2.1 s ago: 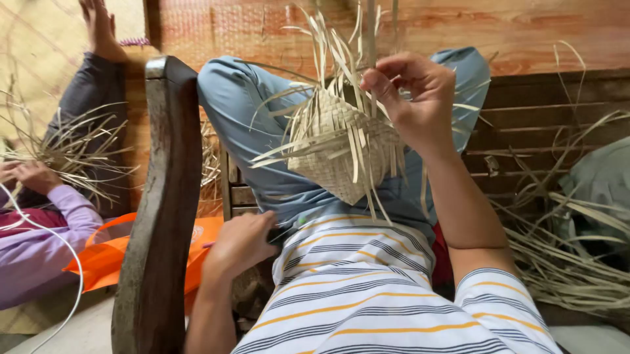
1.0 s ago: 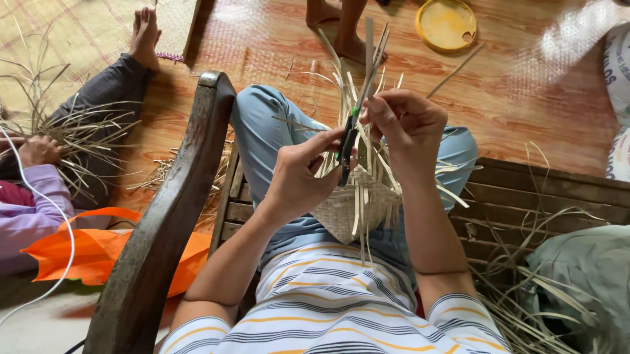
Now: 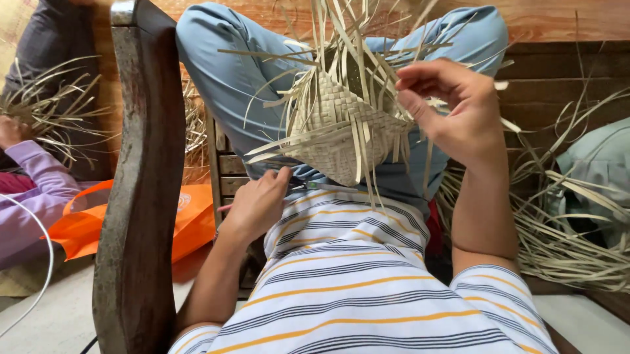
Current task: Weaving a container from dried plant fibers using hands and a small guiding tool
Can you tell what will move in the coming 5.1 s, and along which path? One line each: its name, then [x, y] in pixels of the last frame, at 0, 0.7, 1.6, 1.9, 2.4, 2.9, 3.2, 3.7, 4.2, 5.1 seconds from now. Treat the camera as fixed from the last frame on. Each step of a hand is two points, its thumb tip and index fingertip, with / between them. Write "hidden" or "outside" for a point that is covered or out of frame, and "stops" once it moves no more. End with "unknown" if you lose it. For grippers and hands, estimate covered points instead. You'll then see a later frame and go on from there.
woven plant-fiber basket: [346, 126] [354, 124] [358, 127] [359, 128] [356, 128] [359, 126] [361, 124] [357, 125] [349, 124] [356, 126]
pink-handled metal weaving tool: [228, 206] hidden [277, 148] [283, 144] [283, 145] [287, 129] [288, 133] [278, 131] stops
left hand: [282, 199]/[282, 187] [339, 119]/[351, 118] [341, 118]/[351, 123] [341, 119]/[357, 122] [347, 116]/[356, 119] [353, 116]/[361, 109] [351, 119]/[365, 110] [339, 118]/[356, 104] stops
right hand: [397, 94]/[400, 75] [382, 113]/[377, 108] [377, 112]/[374, 120] [379, 115]/[376, 119] [369, 125]/[379, 120] [370, 106]/[375, 100] [376, 60]/[387, 67] [378, 94]/[370, 87] [386, 105]/[391, 105] [398, 110]/[400, 107]

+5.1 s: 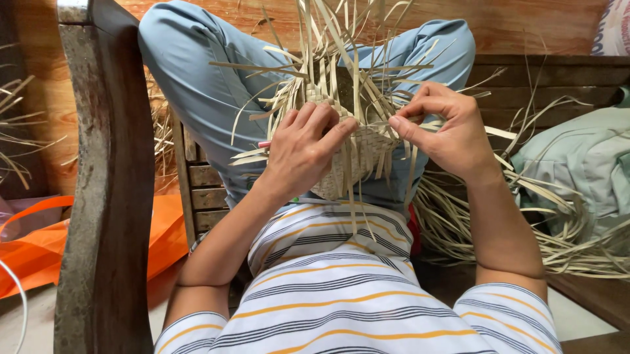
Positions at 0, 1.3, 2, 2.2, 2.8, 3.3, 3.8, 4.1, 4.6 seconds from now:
woven plant-fiber basket: [349, 138] [340, 140] [332, 134] [333, 136] [323, 140] [325, 140] [323, 140] [324, 142] [329, 153]
pink-handled metal weaving tool: [267, 145] [255, 135] [251, 152] [255, 152] [324, 163] [321, 162] [302, 180] [293, 196] [260, 189]
left hand: [337, 128]/[355, 122] [335, 125]/[337, 122] [331, 135]/[330, 124] [326, 135]/[335, 124] [329, 140]/[326, 133] [325, 149]/[315, 145] [300, 174]/[297, 158] [298, 183]/[293, 180] [286, 176]/[281, 176]
right hand: [392, 122]/[394, 119] [366, 128]/[368, 128] [359, 108]/[366, 110] [358, 115]/[363, 113] [338, 132]/[355, 105] [337, 150]/[348, 131] [324, 142]/[358, 76] [314, 151]/[322, 133] [320, 151]/[316, 135]

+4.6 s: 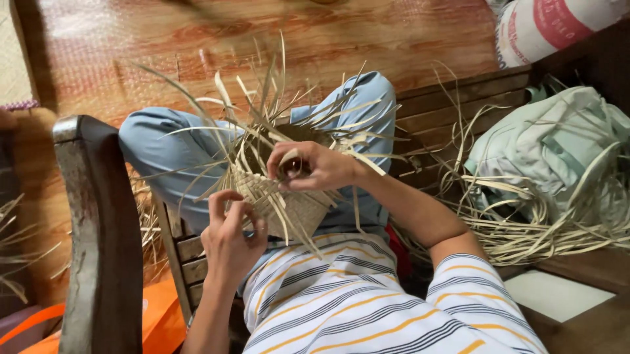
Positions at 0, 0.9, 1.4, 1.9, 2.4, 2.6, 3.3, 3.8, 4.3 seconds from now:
woven plant-fiber basket: [283, 189] [271, 188] [271, 189] [274, 188] [272, 190] [276, 181] [268, 183] stops
pink-handled metal weaving tool: [238, 237] [195, 242] [193, 242] [194, 242] [223, 214] [242, 226] [298, 264] [289, 256] [292, 254]
left hand: [256, 220]/[252, 220] [204, 239]/[195, 240] [203, 240]/[197, 242] [204, 242]/[199, 244] [225, 211]/[220, 207] [296, 209]/[285, 202] [295, 209]/[297, 196] [292, 198]/[294, 197] [294, 194]/[296, 194]
right hand: [275, 190]/[270, 177] [277, 182]/[276, 166] [280, 183]/[276, 172] [283, 178]/[279, 170] [286, 186]/[283, 176] [295, 183]/[292, 169] [299, 186]/[296, 170] [298, 189]/[295, 179] [295, 195]/[294, 182]

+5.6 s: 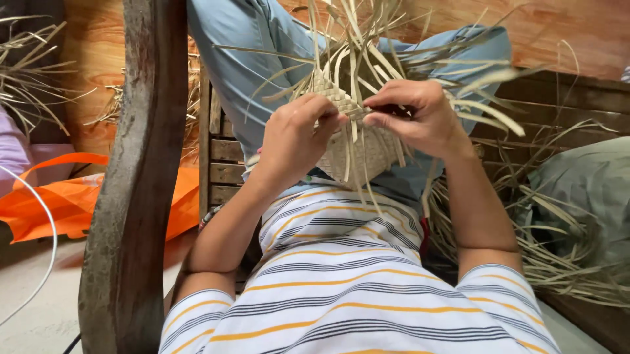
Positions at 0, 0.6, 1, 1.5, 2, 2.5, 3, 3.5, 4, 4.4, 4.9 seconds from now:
pink-handled metal weaving tool: hidden [260, 141] [262, 143] [268, 143] [273, 142] [295, 144] [311, 142] [290, 141] [271, 124] stops
left hand: [343, 114]/[334, 116] [337, 122]/[329, 128] [335, 126]/[331, 133] [342, 120]/[335, 127] [343, 120]/[336, 123] [389, 157]/[374, 137] [389, 147]/[380, 145] [377, 135]/[374, 122] [343, 104]/[343, 108] [377, 122]/[379, 99] [343, 114]/[350, 119]
right hand: [363, 114]/[364, 108] [363, 120]/[366, 116] [367, 118]/[369, 120] [372, 107]/[371, 113] [372, 106]/[370, 112] [379, 88]/[374, 108] [379, 114]/[378, 112] [383, 118]/[378, 115] [380, 117]/[376, 104] [366, 104]/[366, 98] [376, 115]/[380, 94]

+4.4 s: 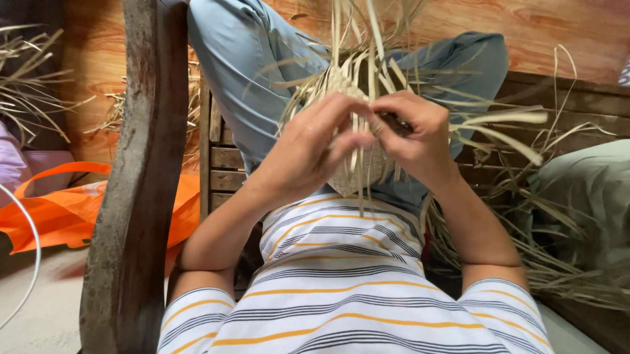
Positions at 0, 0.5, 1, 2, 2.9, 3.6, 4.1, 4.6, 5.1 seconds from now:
woven plant-fiber basket: [356, 128] [349, 130] [354, 131] [355, 128] [364, 137] [364, 139] [377, 136] [392, 129] [401, 129]
pink-handled metal weaving tool: [270, 136] [268, 137] [271, 138] [285, 117] hidden hidden hidden hidden hidden
left hand: [376, 135]/[377, 112] [342, 125]/[349, 130] [349, 121]/[350, 131] [359, 121]/[353, 128] [327, 142]/[332, 141] [339, 132]/[340, 135] [342, 132]/[340, 134] [369, 140]/[362, 146] [356, 129]/[358, 123]
right hand: [365, 115]/[365, 109] [374, 125]/[379, 104] [379, 123]/[384, 105] [373, 124]/[387, 97] [379, 128]/[382, 94] [381, 100]/[378, 89] [507, 70]/[444, 57] [342, 142]/[344, 78] [361, 126]/[344, 90]

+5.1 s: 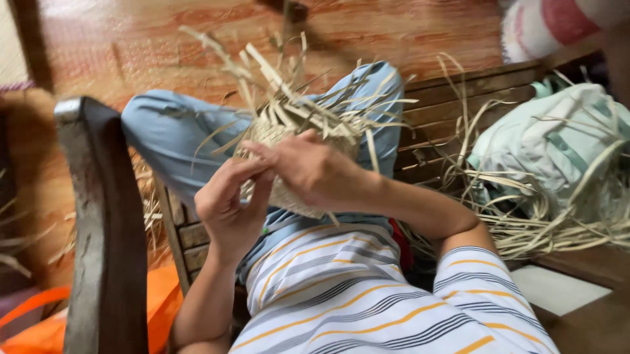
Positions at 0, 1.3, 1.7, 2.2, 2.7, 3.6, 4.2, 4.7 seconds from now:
woven plant-fiber basket: [303, 157] [290, 160] [286, 166] [275, 172] [269, 174] [267, 179] [259, 184] [267, 188]
pink-handled metal weaving tool: hidden hidden hidden hidden hidden hidden [252, 163] [272, 162]
left hand: [270, 169]/[268, 165] [277, 147]/[270, 141] [260, 170]/[274, 147] [252, 181]/[272, 154] [249, 184]/[269, 158] [247, 190]/[265, 162] [253, 167]/[246, 149] [261, 164]/[262, 160]
right hand: [274, 166]/[245, 144] [308, 129]/[318, 137] [305, 142]/[308, 145] [296, 147]/[297, 148] [291, 150]/[289, 151] [294, 155]/[290, 155] [278, 167]/[285, 164] [276, 174]/[283, 166]

